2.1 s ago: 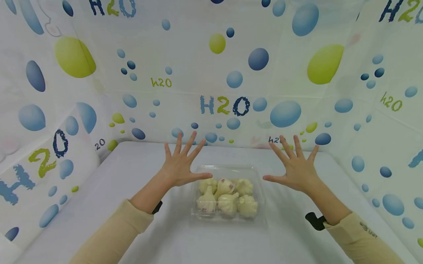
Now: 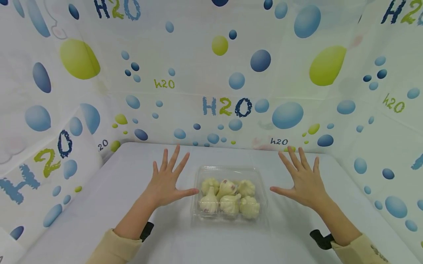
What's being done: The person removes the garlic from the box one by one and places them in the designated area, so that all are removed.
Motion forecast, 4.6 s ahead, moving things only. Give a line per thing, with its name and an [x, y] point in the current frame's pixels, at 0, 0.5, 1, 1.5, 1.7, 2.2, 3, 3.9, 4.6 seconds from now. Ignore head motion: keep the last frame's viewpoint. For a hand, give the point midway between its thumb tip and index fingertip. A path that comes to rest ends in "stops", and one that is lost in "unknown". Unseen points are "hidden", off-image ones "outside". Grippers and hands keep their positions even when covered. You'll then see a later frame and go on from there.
right hand: [271, 171] [267, 178] [263, 182] unknown

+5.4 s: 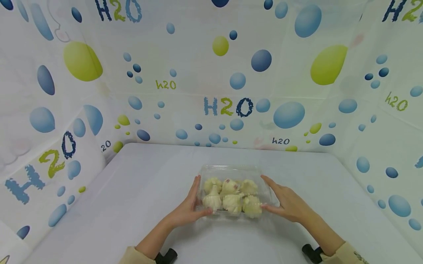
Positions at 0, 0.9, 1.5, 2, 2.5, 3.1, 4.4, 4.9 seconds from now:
clear plastic hinged box lid: [232, 187] [232, 180] [232, 175] [233, 166] [235, 157] [234, 153] [232, 155] [232, 160]
right hand: [256, 191] [255, 182] [253, 177] [259, 167] [260, 151] [256, 147] [254, 153] [255, 157]

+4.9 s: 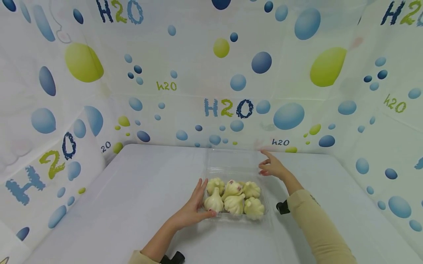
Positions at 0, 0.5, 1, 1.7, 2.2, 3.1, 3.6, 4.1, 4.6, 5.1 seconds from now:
right hand: [255, 158] [255, 159] [259, 161] [256, 163] [247, 166] [227, 170] [217, 171] [211, 172] [207, 175] [206, 181]

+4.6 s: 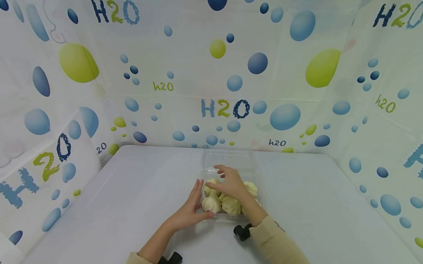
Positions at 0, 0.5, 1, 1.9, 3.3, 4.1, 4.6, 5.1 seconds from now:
white garlic bulb: [212, 186] [212, 185] [211, 185] [213, 181] [229, 175] [253, 176] [263, 176] [271, 176]
right hand: [205, 175] [204, 182] [204, 185] [205, 179] [222, 172] [246, 172] [256, 172] [265, 172]

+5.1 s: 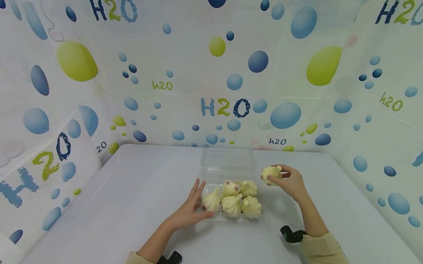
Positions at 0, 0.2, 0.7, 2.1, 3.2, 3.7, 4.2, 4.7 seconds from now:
white garlic bulb: [271, 175] [274, 175] [275, 178] [277, 185] stops
right hand: [265, 171] [268, 172] [270, 174] [270, 181] [276, 172] [274, 169] [271, 167] [267, 169]

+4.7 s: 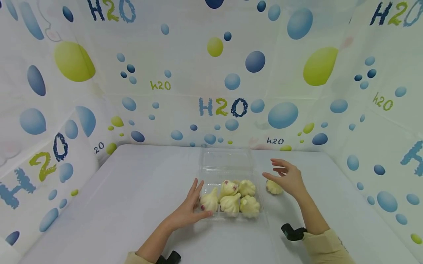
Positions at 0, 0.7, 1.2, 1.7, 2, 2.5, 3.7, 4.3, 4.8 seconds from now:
white garlic bulb with purple marks: [229, 188] [229, 188] [229, 188] [229, 188] [229, 188] [229, 188] [227, 188] [225, 185] [225, 179]
right hand: [265, 168] [247, 169] [236, 171] [226, 174] [220, 175] [215, 179] [215, 189] [215, 189] [215, 181]

